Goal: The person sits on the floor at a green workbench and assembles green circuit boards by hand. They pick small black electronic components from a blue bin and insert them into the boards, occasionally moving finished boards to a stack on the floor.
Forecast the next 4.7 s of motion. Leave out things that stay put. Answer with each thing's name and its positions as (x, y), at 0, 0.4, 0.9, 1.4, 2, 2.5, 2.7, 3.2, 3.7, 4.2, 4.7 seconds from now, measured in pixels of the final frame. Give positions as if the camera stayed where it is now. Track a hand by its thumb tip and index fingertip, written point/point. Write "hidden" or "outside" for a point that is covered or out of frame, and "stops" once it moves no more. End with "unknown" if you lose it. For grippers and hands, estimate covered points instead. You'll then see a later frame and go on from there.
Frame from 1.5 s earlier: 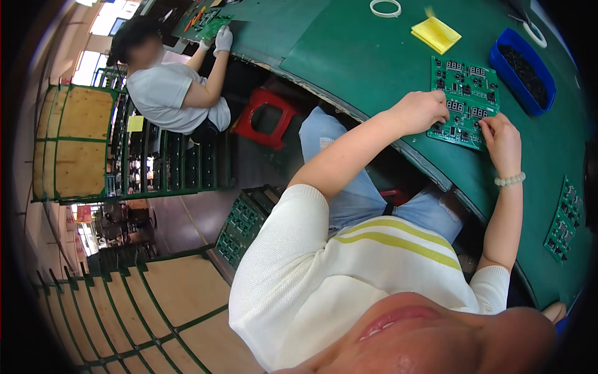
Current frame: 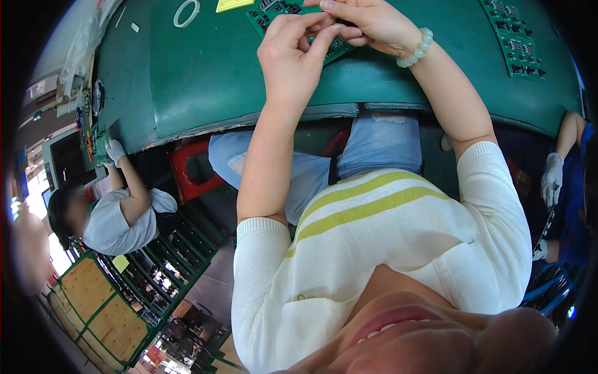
handful of small black electronic components: hidden (346, 30) (365, 18) (375, 13) hidden hidden hidden hidden hidden hidden (356, 28)
left hand: (332, 29)/(325, 16) (332, 27)/(324, 16) (279, 31)/(276, 39) (302, 39)/(301, 29) (308, 38)/(308, 32) (309, 39)/(308, 37) (307, 35)/(305, 32) (293, 40)/(291, 35) (303, 49)/(311, 39) (317, 43)/(312, 28) (274, 40)/(270, 34)
right hand: (325, 3)/(309, 5) (319, 5)/(302, 27) (336, 5)/(318, 2) outside (334, 4)/(334, 5) (336, 31)/(344, 26) (338, 31)/(348, 27) (340, 6)/(337, 8) outside (322, 27)/(309, 25) (327, 12)/(313, 10)

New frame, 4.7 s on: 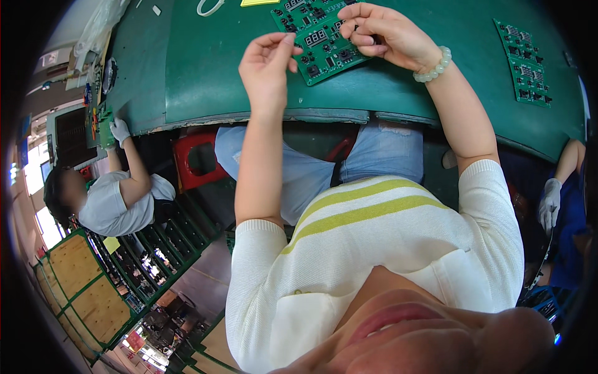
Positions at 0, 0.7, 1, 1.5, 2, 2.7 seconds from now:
handful of small black electronic components: (377, 39) (385, 30) hidden hidden hidden hidden
left hand: (297, 41)/(294, 34) (306, 33)/(303, 29) (308, 33)/(304, 30) (309, 30)/(306, 27) (302, 37)/(309, 30) (301, 41)/(309, 33)
right hand: (351, 21)/(338, 17) (357, 5)/(345, 10) (352, 11)/(342, 6) (325, 23)/(327, 19) (323, 29)/(319, 27) (333, 30)/(323, 29)

